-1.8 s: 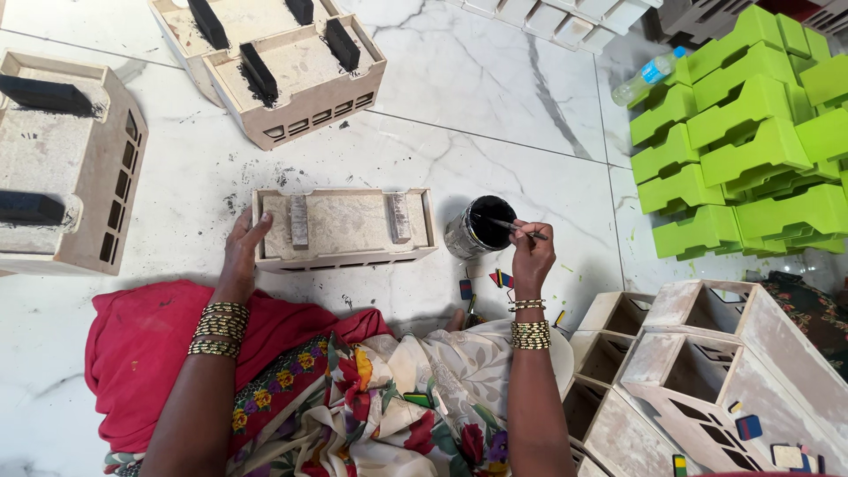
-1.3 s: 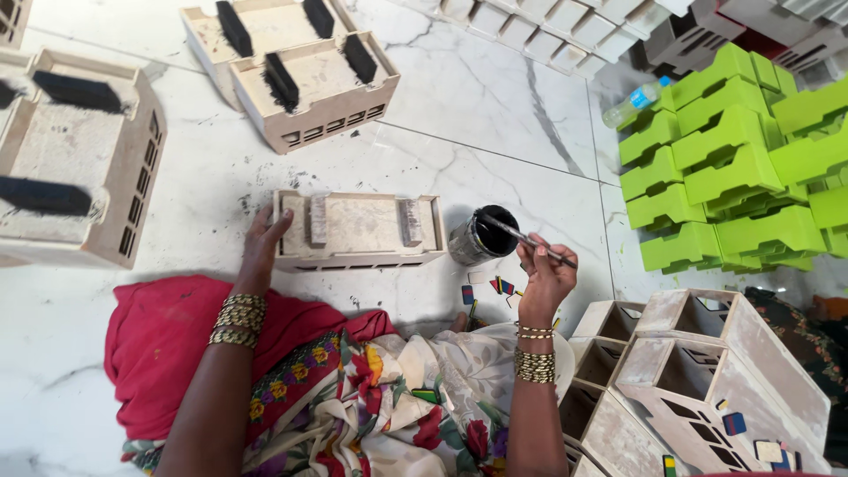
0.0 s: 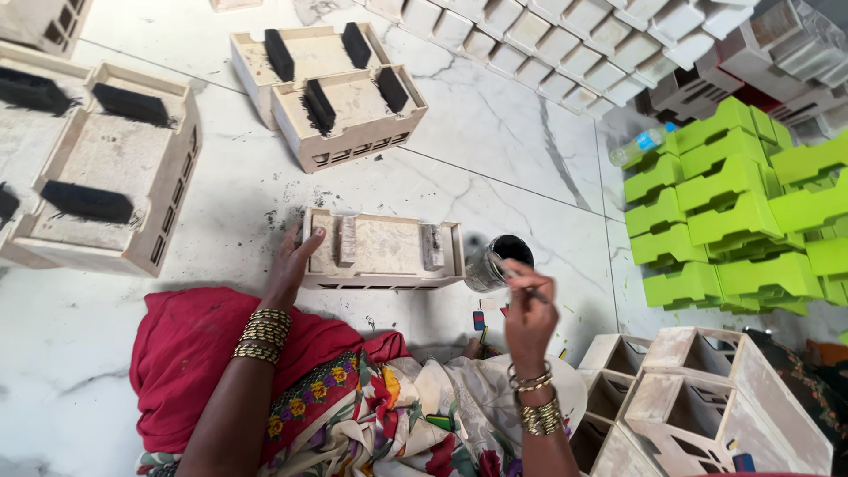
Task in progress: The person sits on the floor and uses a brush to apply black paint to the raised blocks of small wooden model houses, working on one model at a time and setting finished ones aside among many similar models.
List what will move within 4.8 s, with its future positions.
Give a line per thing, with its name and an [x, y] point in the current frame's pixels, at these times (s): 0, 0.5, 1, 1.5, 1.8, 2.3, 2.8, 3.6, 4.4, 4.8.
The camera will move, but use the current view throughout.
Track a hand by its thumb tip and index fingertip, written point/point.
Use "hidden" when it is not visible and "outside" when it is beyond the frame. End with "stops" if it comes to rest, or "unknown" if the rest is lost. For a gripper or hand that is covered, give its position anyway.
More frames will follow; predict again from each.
thin paintbrush: [519, 280] [521, 260] [542, 270] [522, 264] [545, 268] [536, 269] [470, 253] [477, 273] [470, 241] [467, 249]
right hand: [513, 278]/[514, 281] [524, 263]/[525, 260] [558, 277]/[569, 278] [526, 260]/[529, 259] [550, 269]/[560, 268] [555, 283]/[566, 282] [478, 264]/[480, 264] [485, 279]/[488, 280] [482, 247]/[484, 248] [481, 257]/[482, 258]

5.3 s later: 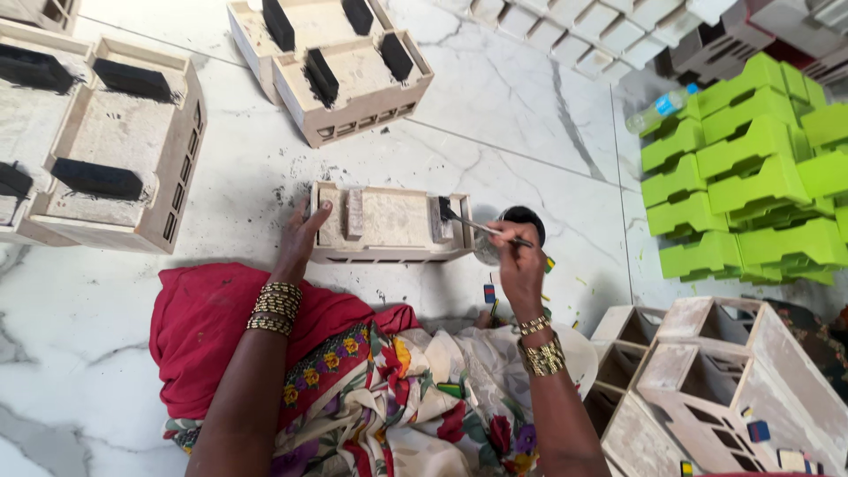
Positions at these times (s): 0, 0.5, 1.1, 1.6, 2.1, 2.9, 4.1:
thin paintbrush: [488, 229] [498, 236] [481, 241] [487, 250] [504, 247] [485, 213] [482, 247]
right hand: [501, 235]/[503, 235] [505, 243]/[508, 244] [495, 247]/[496, 251] [498, 252]/[500, 257] [510, 248]/[512, 253] [495, 218]/[496, 221] [493, 251]/[496, 256]

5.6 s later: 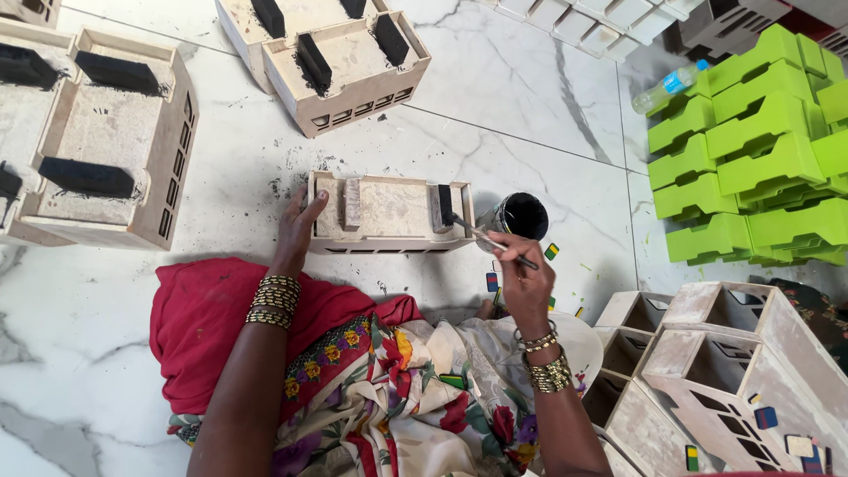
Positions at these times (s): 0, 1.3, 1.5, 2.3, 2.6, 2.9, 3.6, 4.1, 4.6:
thin paintbrush: [492, 241] [508, 242] [484, 208] [492, 254] [481, 254] [488, 250] [438, 216] [421, 225] [418, 216]
right hand: [502, 252]/[504, 255] [513, 244]/[516, 250] [496, 220]/[498, 224] [501, 261]/[502, 265] [491, 260]/[491, 262] [496, 261]/[497, 263] [440, 257]/[434, 256] [403, 261]/[401, 254] [408, 260]/[399, 251]

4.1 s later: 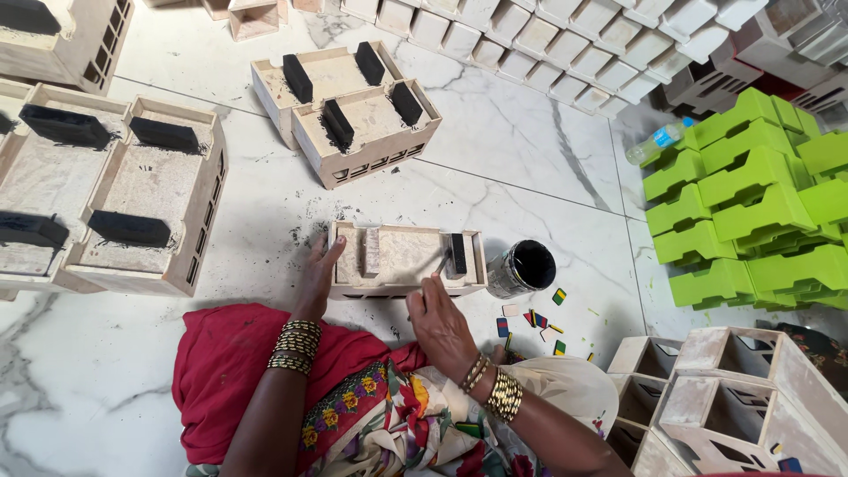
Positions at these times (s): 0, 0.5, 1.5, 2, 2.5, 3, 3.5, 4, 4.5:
thin paintbrush: [437, 272] [435, 263] [540, 265] [572, 277] [569, 287] [571, 296] [474, 261] [408, 277] [411, 272]
left hand: [340, 241]/[331, 235] [342, 246]/[341, 236] [336, 246]/[339, 235] [336, 245]/[339, 236] [332, 247]/[335, 237] [332, 250]/[344, 236] [328, 253]/[326, 224] [325, 240]/[336, 243] [325, 235]/[334, 235]
right hand: [420, 307]/[418, 300] [425, 306]/[417, 297] [549, 271]/[548, 269] [580, 282]/[584, 283] [585, 288]/[595, 289] [590, 296]/[604, 297] [496, 274]/[503, 270] [419, 281]/[418, 281] [421, 279]/[418, 280]

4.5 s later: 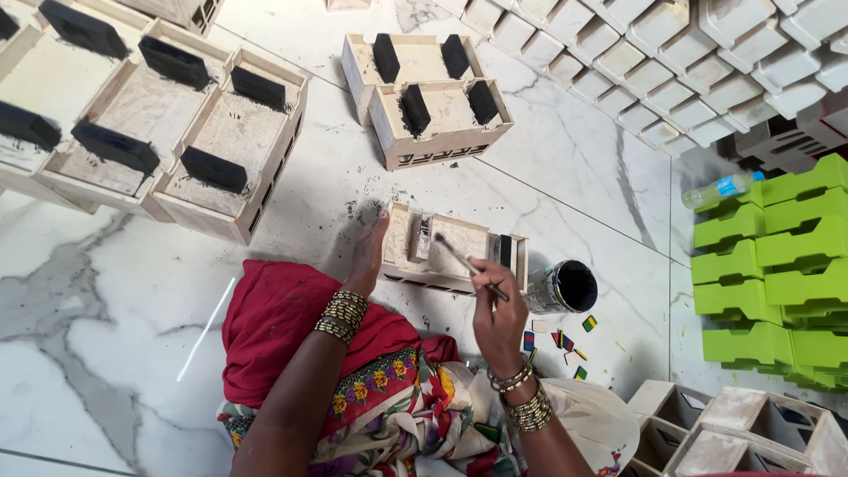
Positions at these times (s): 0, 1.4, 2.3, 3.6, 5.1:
thin paintbrush: [470, 266] [484, 255] [480, 230] [476, 259] [484, 275]
right hand: [478, 275]/[476, 275] [494, 263]/[496, 265] [486, 236]/[490, 238] [483, 267]/[484, 271] [494, 279]/[498, 283]

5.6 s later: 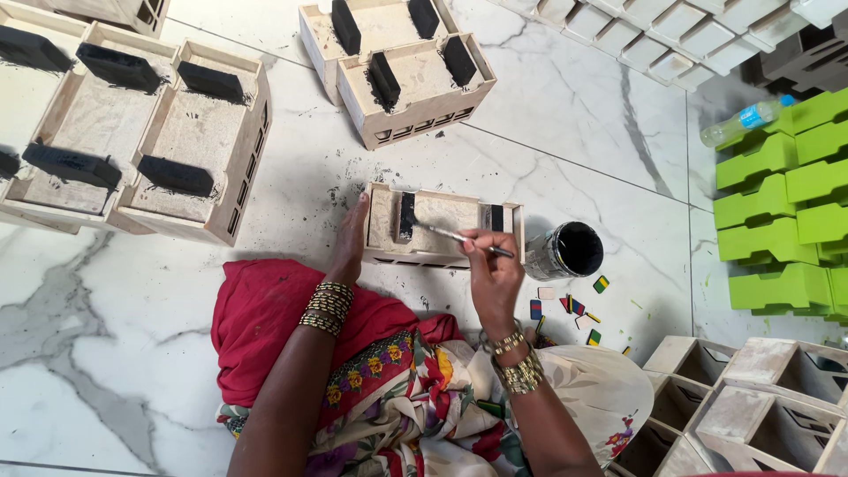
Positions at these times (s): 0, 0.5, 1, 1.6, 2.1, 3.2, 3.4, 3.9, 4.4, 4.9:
thin paintbrush: [462, 238] [459, 194] [460, 214] [436, 226] [415, 233] [453, 253] [460, 254] [492, 258] [490, 250] [459, 215]
left hand: [360, 200]/[373, 199] [362, 209]/[366, 199] [361, 203]/[375, 198] [367, 210]/[374, 189] [363, 199]/[371, 194] [368, 204]/[374, 202] [362, 199]/[357, 186] [395, 214]/[394, 200] [358, 191]/[345, 177] [346, 200]/[353, 194]
right hand: [471, 241]/[478, 242] [468, 196]/[477, 197] [466, 221]/[473, 222] [446, 231]/[449, 235] [426, 243]/[423, 240] [464, 259]/[466, 264] [472, 260]/[474, 265] [505, 265]/[512, 270] [502, 257]/[511, 261] [467, 223]/[472, 227]

